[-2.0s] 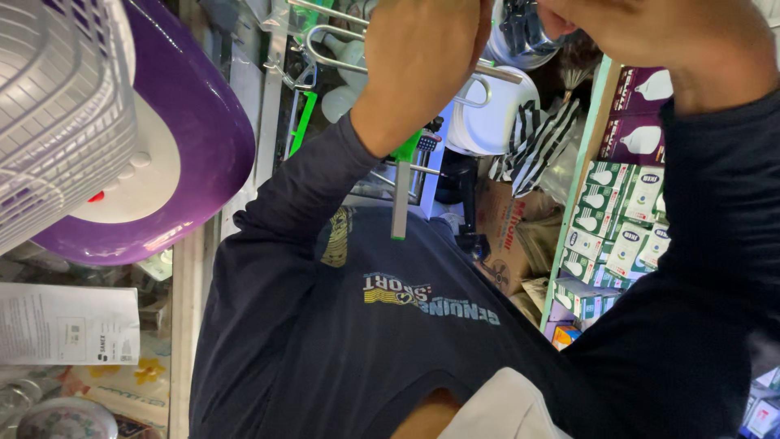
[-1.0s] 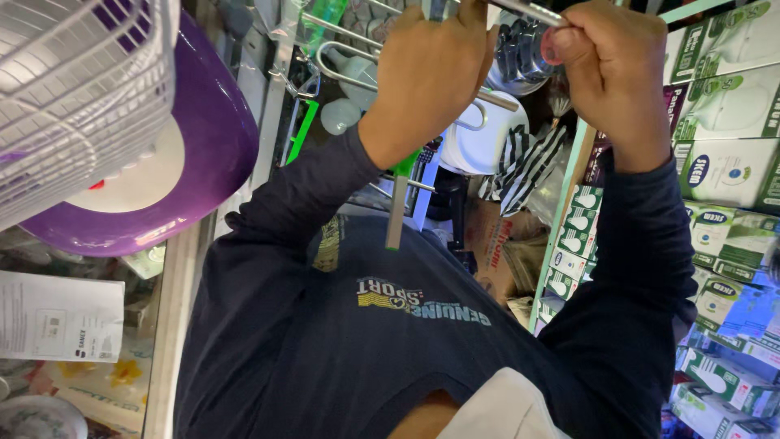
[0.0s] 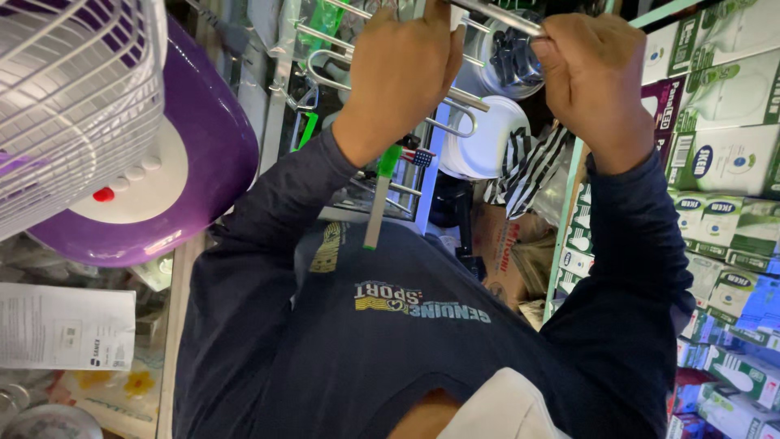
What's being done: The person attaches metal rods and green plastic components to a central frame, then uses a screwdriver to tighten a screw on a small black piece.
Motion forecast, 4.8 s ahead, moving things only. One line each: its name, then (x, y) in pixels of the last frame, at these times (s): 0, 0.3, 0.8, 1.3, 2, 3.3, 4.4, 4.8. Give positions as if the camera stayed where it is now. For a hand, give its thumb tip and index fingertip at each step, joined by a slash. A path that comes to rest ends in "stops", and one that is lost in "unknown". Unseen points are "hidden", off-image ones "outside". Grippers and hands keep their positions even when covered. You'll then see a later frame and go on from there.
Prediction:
metal antenna frame with green plastic parts: (402, 116) (407, 116) (417, 110) (420, 105) (415, 104) (344, 73) (309, 46) (301, 40)
short silver metal rod: (397, 206) (397, 206) (397, 206) (397, 206) (397, 206) (397, 206) (397, 206) (330, 138)
left hand: (461, 29)/(441, 7) (470, 37)/(446, 20) (490, 38)/(466, 39) (481, 34)/(457, 37) (480, 33)/(461, 14) (245, 22)/(225, 10) (316, 15)/(317, 15) (313, 23)/(321, 14)
right hand: (537, 41)/(554, 48) (529, 42)/(542, 48) (528, 36)/(526, 10) (532, 39)/(536, 22) (527, 15)/(525, 13) (339, 155)/(327, 135) (392, 129)/(393, 120) (356, 165)/(359, 157)

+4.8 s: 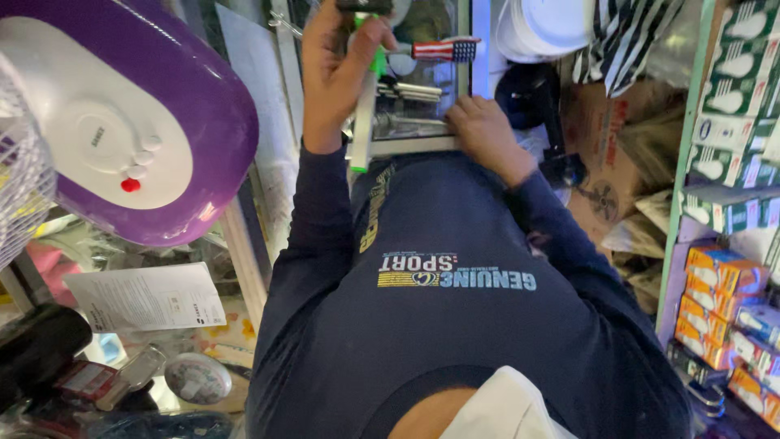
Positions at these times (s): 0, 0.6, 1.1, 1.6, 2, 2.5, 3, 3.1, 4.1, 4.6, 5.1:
metal antenna frame with green plastic parts: (372, 49) (416, 24) (415, 21) (415, 32) (411, 32) (418, 35) (399, 70) (397, 76) (391, 58) (400, 44) (398, 41)
screwdriver with stars-and-stripes handle: (441, 50) (441, 50) (441, 50) (441, 50) (441, 50) (441, 50) (441, 50) (441, 50) (418, 72) (528, 113) (481, 95)
short silver metal rod: (420, 121) (423, 104) (348, 129) (337, 141) (339, 142) (361, 124) (421, 135) (413, 133) (421, 150) stops
detachable steel screwdriver shaft: hidden hidden hidden hidden hidden hidden hidden hidden hidden (485, 66) (431, 55)
left hand: (379, 26)/(384, 9) (426, 46)/outside (436, 57)/outside (439, 61)/(437, 13) (437, 60)/(440, 18) (433, 53)/(432, 9) (386, 50)/(408, 43) (379, 55)/(400, 51) (384, 61)/(388, 21) (402, 52)/(399, 2) (401, 60)/(401, 4)
right hand: (451, 129)/(453, 120) (519, 79)/(500, 59) (500, 80)/(474, 59) (491, 78)/(468, 60) (482, 85)/(468, 60) (497, 70)/(491, 55) (461, 125)/(461, 118) (441, 125)/(441, 118) (435, 74)/(431, 51) (554, 110)/(557, 73) (525, 85)/(515, 54)

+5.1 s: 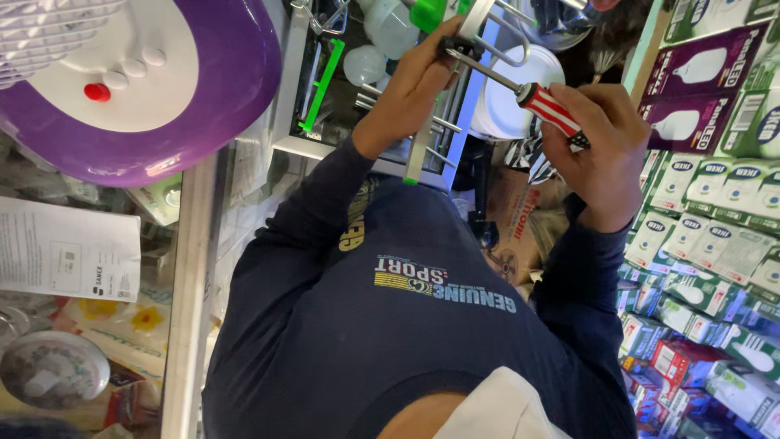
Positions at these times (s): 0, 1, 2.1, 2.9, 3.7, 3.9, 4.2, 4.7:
screwdriver with stars-and-stripes handle: (551, 110) (533, 80) (551, 109) (529, 106) (518, 118) stops
detachable steel screwdriver shaft: (484, 71) (478, 66) (496, 77) (488, 74) (487, 80) (489, 82) stops
left hand: (447, 67)/(467, 18) (465, 76)/(471, 30) (476, 75)/(483, 27) (475, 72)/(476, 26) (476, 74)/(476, 26) (477, 77)/(482, 29) (468, 66)/(477, 20) (472, 67)/(485, 25)
right hand: (551, 127)/(560, 95) (537, 98)/(545, 68) (556, 135)/(572, 103) (536, 128)/(553, 96) (519, 136)/(533, 101) (524, 137)/(536, 104) (530, 142)/(541, 111) (530, 136)/(542, 107)

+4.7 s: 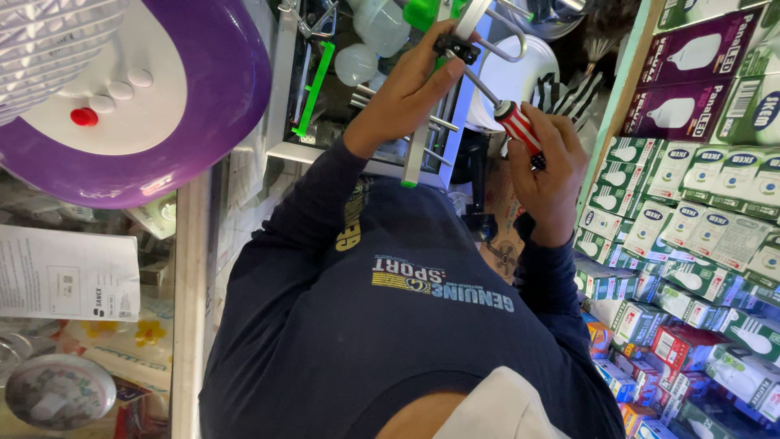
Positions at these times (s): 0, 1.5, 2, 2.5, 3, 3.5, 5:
screwdriver with stars-and-stripes handle: (518, 128) (494, 121) (482, 115) (471, 112) (465, 113) (462, 108) (564, 113)
detachable steel screwdriver shaft: (480, 85) (464, 78) (457, 73) (451, 70) (447, 69) (445, 67) (478, 73)
left hand: (459, 69)/(470, 26) (431, 55)/(464, 25) (426, 52)/(453, 21) (423, 51)/(447, 20) (422, 50)/(445, 21) (420, 48)/(443, 22) (462, 77)/(463, 41)
right hand: (517, 137)/(528, 108) (488, 131)/(498, 102) (477, 125)/(487, 94) (466, 118)/(475, 91) (456, 118)/(469, 92) (455, 115)/(468, 88) (556, 146)/(609, 110)

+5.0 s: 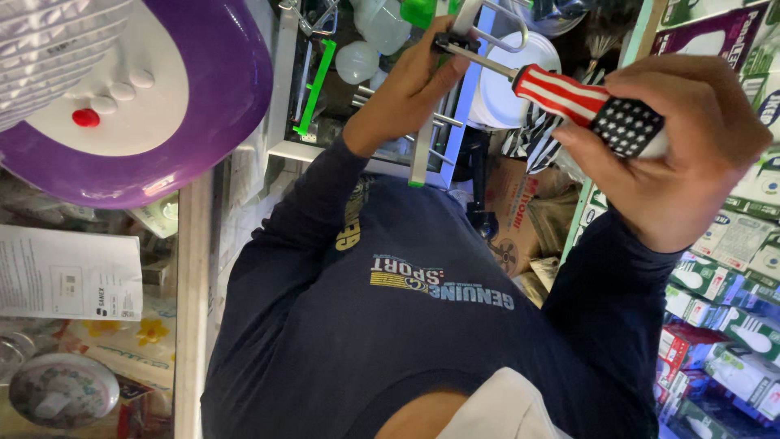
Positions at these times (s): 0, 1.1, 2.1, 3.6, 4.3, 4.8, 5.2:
metal antenna frame with green plastic parts: (445, 46) (443, 42) (450, 40) (457, 44) (455, 39) (453, 37) (464, 41)
screwdriver with stars-and-stripes handle: (573, 100) (511, 146) (472, 162) (503, 105) (469, 147) (492, 146) (563, 110)
detachable steel screwdriver shaft: (481, 60) (460, 72) (453, 74) (460, 59) (454, 73) (462, 69) (490, 60)
right hand: (564, 135)/(621, 96) (497, 180)/(558, 158) (438, 224)/(489, 192) (479, 135)/(536, 97) (433, 202)/(474, 180) (471, 193)/(509, 168) (575, 140)/(611, 111)

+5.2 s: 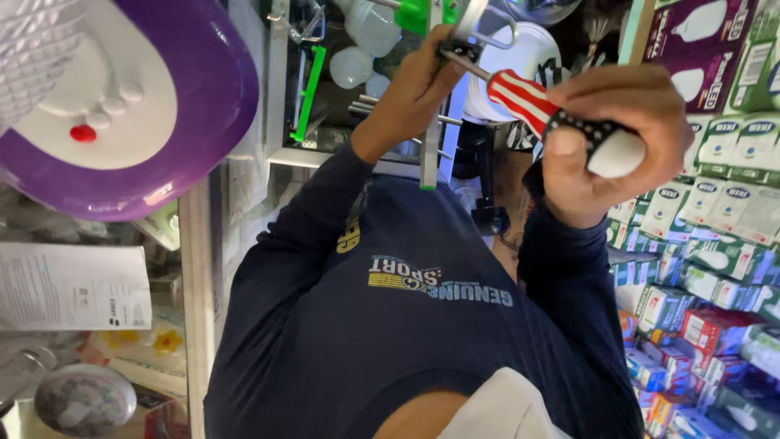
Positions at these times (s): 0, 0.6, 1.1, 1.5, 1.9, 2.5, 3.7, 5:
metal antenna frame with green plastic parts: (446, 49) (441, 57) (421, 75) (397, 75) (379, 74) (424, 73) (396, 61) (397, 42)
screwdriver with stars-and-stripes handle: (536, 107) (530, 153) (639, 197) (520, 149) (415, 107) (457, 66) stops
detachable steel screwdriver shaft: (467, 65) (463, 88) (434, 99) (399, 105) (378, 119) (435, 126) (480, 90) (406, 62)
left hand: (461, 67)/(461, 35) (459, 69)/(457, 40) (431, 65)/(436, 48) (403, 68)/(411, 54) (391, 79)/(394, 58) (435, 90)/(440, 66) (404, 71)/(415, 55) (398, 54)/(406, 43)
right hand: (552, 135)/(586, 106) (524, 223)/(547, 193) (651, 227)/(662, 214) (525, 154)/(517, 153) (402, 119)/(410, 100) (497, 133)/(503, 124) (489, 113)/(483, 100) (422, 91)/(417, 74)

